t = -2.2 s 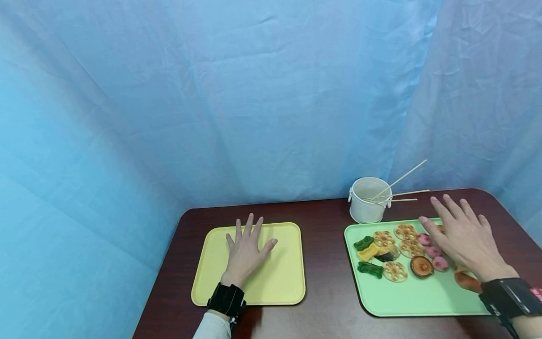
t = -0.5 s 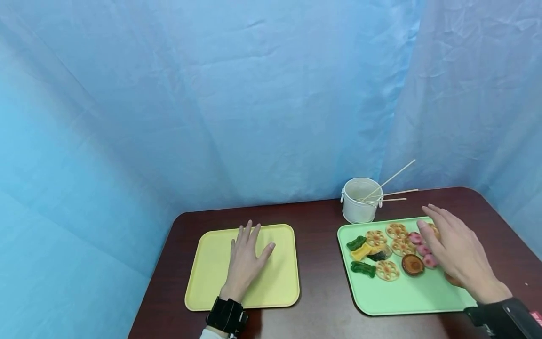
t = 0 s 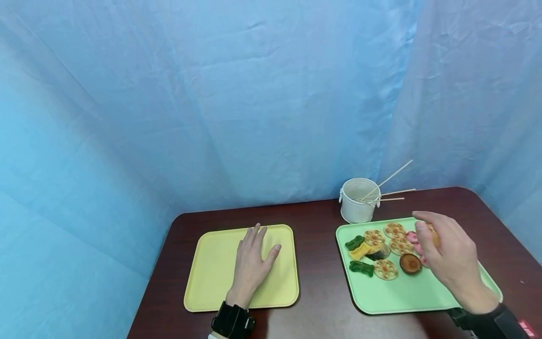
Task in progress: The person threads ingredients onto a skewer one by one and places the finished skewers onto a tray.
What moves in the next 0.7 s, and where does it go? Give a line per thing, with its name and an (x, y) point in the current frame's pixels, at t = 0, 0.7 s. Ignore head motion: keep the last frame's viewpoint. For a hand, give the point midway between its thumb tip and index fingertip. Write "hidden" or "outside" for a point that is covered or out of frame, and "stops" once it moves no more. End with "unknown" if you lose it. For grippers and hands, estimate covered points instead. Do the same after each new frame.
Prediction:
right hand: (416, 218) (374, 206)

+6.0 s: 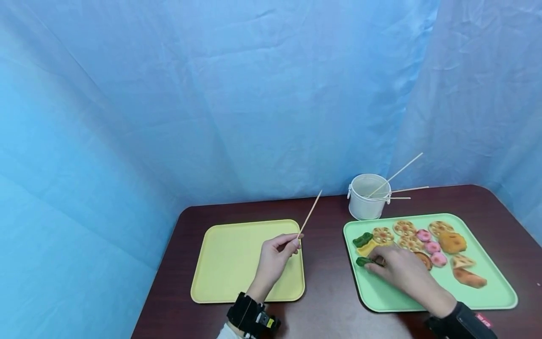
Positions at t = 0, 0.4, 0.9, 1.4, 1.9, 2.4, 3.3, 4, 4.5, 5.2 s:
wooden skewer: (302, 229) (310, 234) (324, 245) (329, 252) (329, 252) (330, 254) (332, 254) (333, 254) (333, 253) (339, 246)
green pepper piece: (365, 262) (367, 241) (365, 230) (367, 227) (368, 227) (368, 228) (360, 230) (360, 231) (357, 232) (343, 241)
left hand: (301, 238) (308, 242) (317, 255) (319, 261) (319, 262) (320, 263) (322, 267) (321, 267) (323, 264) (332, 261)
right hand: (367, 263) (367, 242) (368, 233) (370, 230) (370, 230) (368, 231) (367, 229) (368, 229) (363, 231) (349, 237)

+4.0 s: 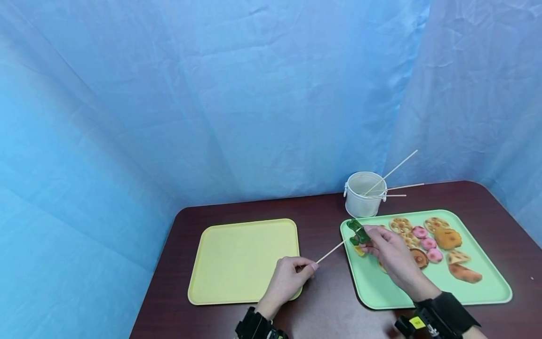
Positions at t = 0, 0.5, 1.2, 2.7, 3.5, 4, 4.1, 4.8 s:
wooden skewer: (329, 252) (330, 251) (336, 245) (322, 237) stops
green pepper piece: (357, 229) (353, 230) (339, 239) (315, 252) stops
left hand: (318, 266) (320, 263) (329, 260) (313, 259) stops
right hand: (364, 227) (360, 229) (346, 235) (363, 240) (363, 248) (360, 259) (361, 260) (362, 251)

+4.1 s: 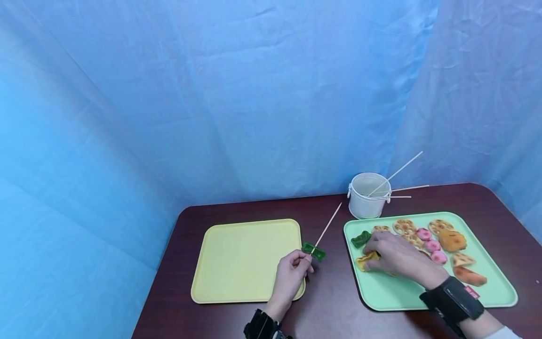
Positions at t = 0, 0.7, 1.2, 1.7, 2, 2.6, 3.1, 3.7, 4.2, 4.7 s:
wooden skewer: (321, 236) (323, 239) (325, 245) (327, 252) stops
green pepper piece: (313, 251) (315, 253) (317, 257) (319, 264) stops
yellow pepper piece: (367, 260) (363, 249) (363, 233) (364, 224) (365, 222) (361, 220) (361, 221) (359, 222) stops
left hand: (313, 260) (314, 261) (316, 264) (317, 271) (318, 274) (318, 273) (318, 273) (319, 270) stops
right hand: (364, 261) (366, 253) (366, 236) (366, 227) (366, 224) stops

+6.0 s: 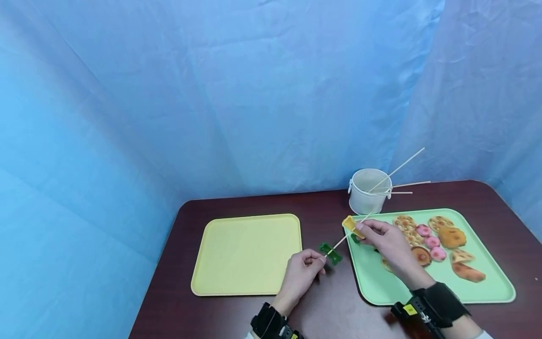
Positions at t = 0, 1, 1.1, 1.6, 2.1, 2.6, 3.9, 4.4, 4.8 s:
yellow pepper piece: (352, 227) (342, 241) (342, 243) (340, 246) (331, 242) (328, 242) stops
green pepper piece: (357, 238) (357, 238) (357, 238) (357, 238) (357, 238) (357, 238) (366, 244) (368, 237) (369, 230)
right hand: (358, 225) (348, 241) (347, 243) (345, 244) (367, 226) (362, 230) (363, 242) (365, 238) (368, 230)

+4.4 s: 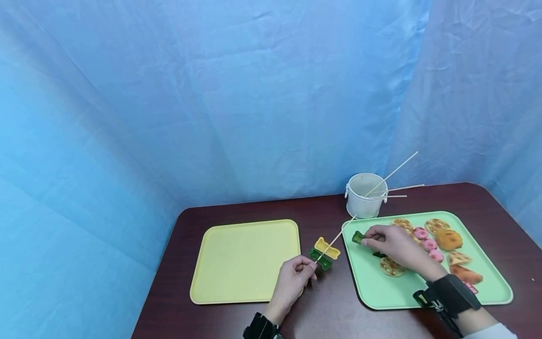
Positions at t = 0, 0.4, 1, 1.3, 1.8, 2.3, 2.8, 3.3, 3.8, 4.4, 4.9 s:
wooden skewer: (329, 247) (327, 248) (324, 251) (327, 252) (327, 251) (329, 252) (332, 251) (333, 248) (337, 246) (337, 246) (315, 236)
green pepper piece: (321, 259) (320, 260) (316, 262) (317, 263) (319, 264) (321, 264) (323, 264) (325, 261) (328, 259) (329, 259) (306, 249)
yellow pepper piece: (327, 249) (326, 250) (323, 252) (325, 252) (326, 253) (328, 254) (330, 253) (332, 249) (334, 249) (335, 248) (313, 239)
green pepper piece: (360, 238) (361, 230) (363, 221) (362, 218) (360, 217) (356, 220) (357, 222) (354, 224) (345, 233) (342, 239) (319, 229)
left hand: (318, 266) (316, 268) (313, 268) (314, 269) (316, 270) (318, 269) (319, 270) (321, 267) (323, 266) (324, 266) (303, 257)
right hand: (363, 241) (366, 233) (366, 224) (365, 222) (364, 222) (363, 221) (365, 219) (360, 223) (351, 231) (347, 236) (350, 231)

